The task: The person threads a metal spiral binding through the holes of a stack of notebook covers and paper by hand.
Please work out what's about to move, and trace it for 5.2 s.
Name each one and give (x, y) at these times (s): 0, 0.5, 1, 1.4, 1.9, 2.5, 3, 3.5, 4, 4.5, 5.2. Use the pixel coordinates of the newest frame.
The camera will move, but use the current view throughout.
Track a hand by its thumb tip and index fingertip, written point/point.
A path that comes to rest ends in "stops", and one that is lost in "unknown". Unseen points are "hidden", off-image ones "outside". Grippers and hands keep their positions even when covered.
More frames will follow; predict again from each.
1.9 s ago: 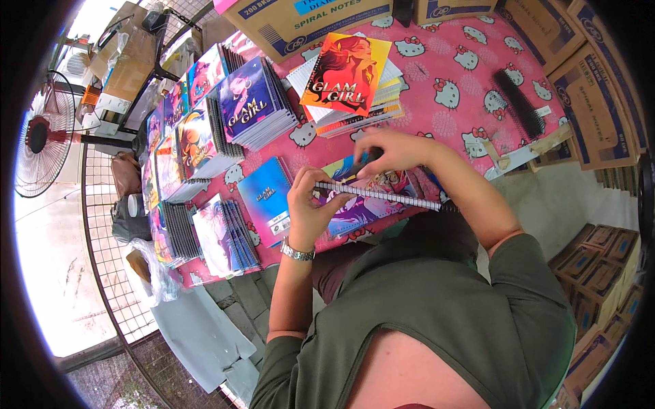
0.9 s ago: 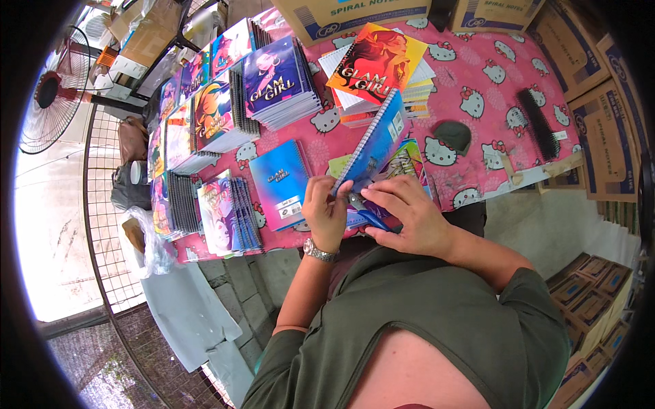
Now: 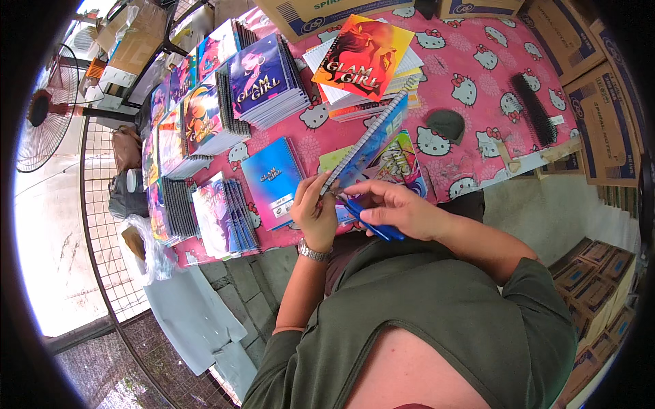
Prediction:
blue and pink Glam Girl notebook: (372, 143) (275, 185) stops
blue and pink Glam Girl notebook: (394, 166) (394, 166) (394, 166) (392, 149) (387, 151) (391, 147) (395, 143) (362, 152) (368, 167) (365, 164) (373, 167)
blue-handled pliers: (368, 218) (455, 179) stops
dark green rubber pad: (445, 125) (445, 125) (445, 125) (445, 125) (445, 125) (445, 125) (445, 125) (440, 128) (421, 187) (414, 185) (404, 162)
black spiral coil: hidden hidden hidden (458, 159) (442, 171) (439, 182) hidden hidden hidden (431, 209) (444, 204)
left hand: (327, 188)/(324, 174) (260, 224)/(251, 217) (397, 211)/(401, 198) (376, 180)/(379, 163) (385, 177)/(382, 166) (391, 178)/(391, 164) (397, 187)/(400, 174) (397, 194)/(398, 180) (382, 198)/(374, 182) (384, 202)/(377, 182) (380, 196)/(365, 174)
right hand: (362, 223)/(348, 199) (469, 149)/(471, 138) (511, 103)/(515, 99) (445, 153)/(434, 138) (417, 173)/(407, 162) (419, 184)/(410, 168) (415, 176)/(408, 164) (449, 150)/(434, 120) (431, 203)/(395, 181) (431, 213)/(391, 186) (420, 196)/(383, 171)

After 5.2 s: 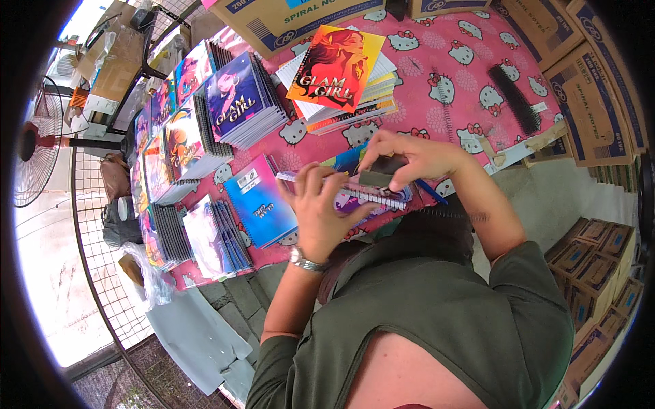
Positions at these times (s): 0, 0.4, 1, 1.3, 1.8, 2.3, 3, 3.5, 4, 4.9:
blue and pink Glam Girl notebook: (342, 189) (346, 192) (348, 195) (363, 202) (366, 197) (360, 188) (355, 172) (352, 173) (355, 168) (312, 203)
blue-handled pliers: (430, 190) (430, 190) (430, 190) (430, 190) (430, 190) (430, 190) (429, 178) (387, 205) (345, 227) (417, 190)
dark green rubber pad: (381, 173) (370, 179) (359, 177) (358, 191) (345, 172) (390, 140) (434, 131) stops
black spiral coil: (427, 209) (419, 209) (399, 209) (403, 210) (382, 202) (362, 188) (349, 157) (342, 166) (343, 163) (312, 201)
left hand: (364, 205)/(346, 186) (358, 205)/(341, 188) (357, 208)/(334, 185) (332, 201)/(319, 183) (330, 195)/(321, 179) (317, 190)/(308, 180) (306, 202)/(298, 195) (317, 205)/(308, 199) (315, 212)/(312, 200) (258, 224)/(257, 211)
right hand: (402, 204)/(363, 182) (395, 214)/(354, 191) (385, 210)/(341, 187) (375, 204)/(333, 185) (368, 198)/(331, 178) (394, 156)/(383, 135) (439, 194)/(439, 163) (399, 221)/(406, 209) (354, 242)/(354, 216) (419, 207)/(418, 185)

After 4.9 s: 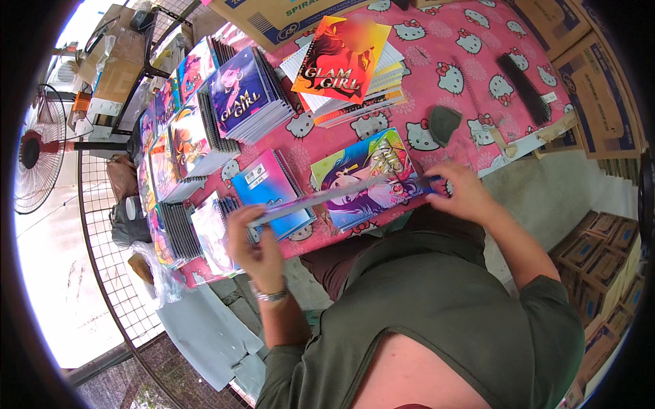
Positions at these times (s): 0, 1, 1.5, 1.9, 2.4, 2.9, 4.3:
blue and pink Glam Girl notebook: (319, 198) (268, 192) stops
blue and pink Glam Girl notebook: (365, 178) (363, 170) (364, 178) (338, 174) (333, 154) (336, 158) (332, 168)
blue-handled pliers: (428, 183) (476, 155) stops
dark green rubber pad: (443, 124) (443, 124) (443, 124) (443, 124) (443, 124) (443, 124) (418, 117)
black spiral coil: hidden (451, 153) (449, 162) (447, 153) (432, 151) (430, 165) hidden
left hand: (265, 221)/(263, 208) (369, 197)/(378, 181) (373, 212)/(381, 199) (367, 176)/(360, 165) (368, 158)/(359, 148) (368, 166)/(360, 155) (387, 190)/(378, 173)
right hand: (430, 201)/(428, 178) (433, 145)/(424, 131) (431, 163)/(420, 147) (415, 163)/(405, 147) (408, 152)/(396, 140) (411, 162)/(394, 154) (406, 131)/(416, 113)

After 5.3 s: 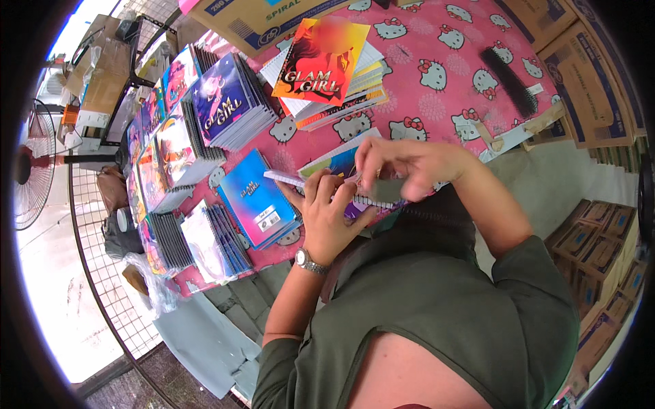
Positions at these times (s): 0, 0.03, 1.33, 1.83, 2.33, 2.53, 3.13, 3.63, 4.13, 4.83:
blue and pink Glam Girl notebook: (322, 189) (319, 185) (335, 196) (352, 196) (361, 193) (366, 193) (351, 151) (340, 146) (344, 140) (255, 198)
blue-handled pliers: (461, 152) (461, 152) (461, 152) (461, 152) (461, 152) (461, 152) (461, 152) (369, 183) (322, 202) (435, 162)
dark green rubber pad: (387, 188) (389, 198) (350, 182) (331, 175) (344, 169) (342, 172) (420, 108) stops
black spiral coil: (411, 210) (411, 210) (394, 209) (385, 200) (390, 198) (385, 198) (349, 143) (332, 138) (339, 132) (277, 184)
left hand: (374, 208)/(355, 188) (374, 208)/(355, 187) (347, 203)/(327, 183) (318, 197)/(306, 182) (325, 191)/(314, 172) (327, 190)/(315, 169) (307, 185)/(302, 178) (307, 177)/(299, 177) (306, 188)/(302, 176) (251, 238)/(237, 231)
right hand: (388, 202)/(365, 176) (390, 206)/(363, 181) (370, 211)/(335, 190) (345, 197)/(317, 178) (356, 184)/(326, 174) (363, 182)/(329, 175) (424, 133)/(427, 96) (375, 201)/(368, 170) (332, 212)/(320, 187) (451, 122)/(454, 117)

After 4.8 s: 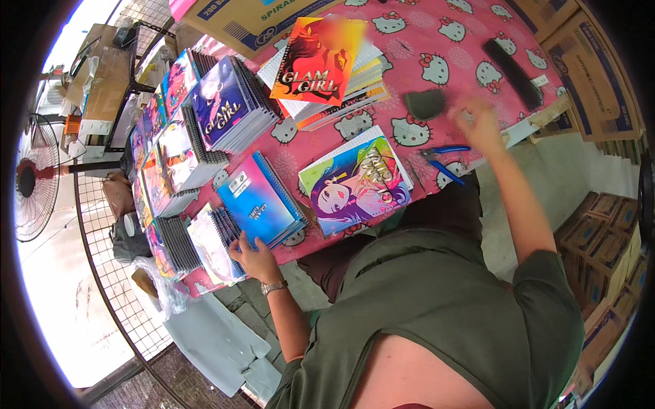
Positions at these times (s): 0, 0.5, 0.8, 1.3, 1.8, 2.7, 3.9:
blue and pink Glam Girl notebook: (355, 184) (356, 182) (345, 178) (320, 171) (317, 177) (319, 182) (329, 191)
dark green rubber pad: (424, 103) (424, 103) (424, 103) (424, 103) (424, 103) (424, 103) (381, 181)
black spiral coil: hidden hidden hidden (435, 151) (424, 146) (424, 177) (412, 205)
left hand: (256, 239)/(242, 233) (375, 219)/(380, 203) (347, 208)/(352, 189) (352, 165)/(339, 158) (362, 181)/(353, 170) (373, 185)/(373, 169) (366, 206)/(345, 191)
right hand: (455, 117)/(458, 112) (501, 76)/(507, 67) (502, 79)/(502, 69) (413, 168)/(406, 114) (403, 162)/(382, 154) (401, 177)/(392, 163) (389, 200)/(363, 179)

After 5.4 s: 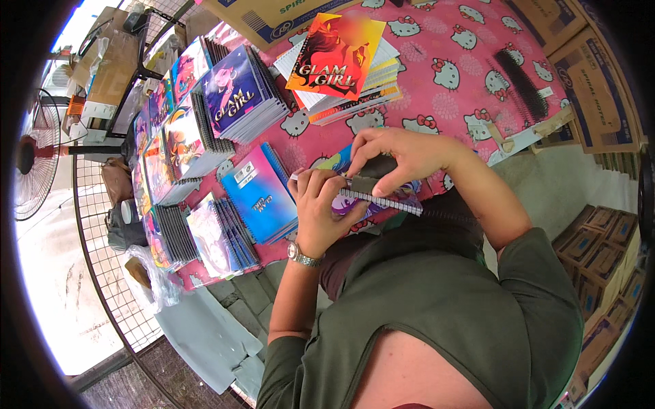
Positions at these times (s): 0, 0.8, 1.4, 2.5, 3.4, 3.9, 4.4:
blue and pink Glam Girl notebook: (356, 194) (377, 185) (375, 186) (367, 155) (269, 210) (267, 194) (267, 194)
blue and pink Glam Girl notebook: (343, 166) (343, 166) (343, 166) (343, 166) (343, 166) (365, 173) (338, 159)
blue-handled pliers: (473, 151) (473, 151) (473, 151) (363, 201) (454, 165) stops
dark green rubber pad: (372, 176) (356, 167) (380, 133) (446, 106) stops
black spiral coil: (414, 210) (407, 182) (377, 185) (363, 151) (273, 200) (289, 180) (289, 180)
left hand: (359, 204)/(343, 184) (334, 193)/(327, 178) (333, 191)/(324, 176) (325, 186)/(319, 176) (235, 178)/(234, 168) (389, 208)/(391, 192) (364, 165)/(362, 152)
right hand: (380, 199)/(356, 174) (366, 190)/(341, 172) (378, 156)/(366, 133) (363, 215)/(353, 185) (456, 149)/(456, 134) (515, 90)/(517, 84) (417, 159)/(403, 134)

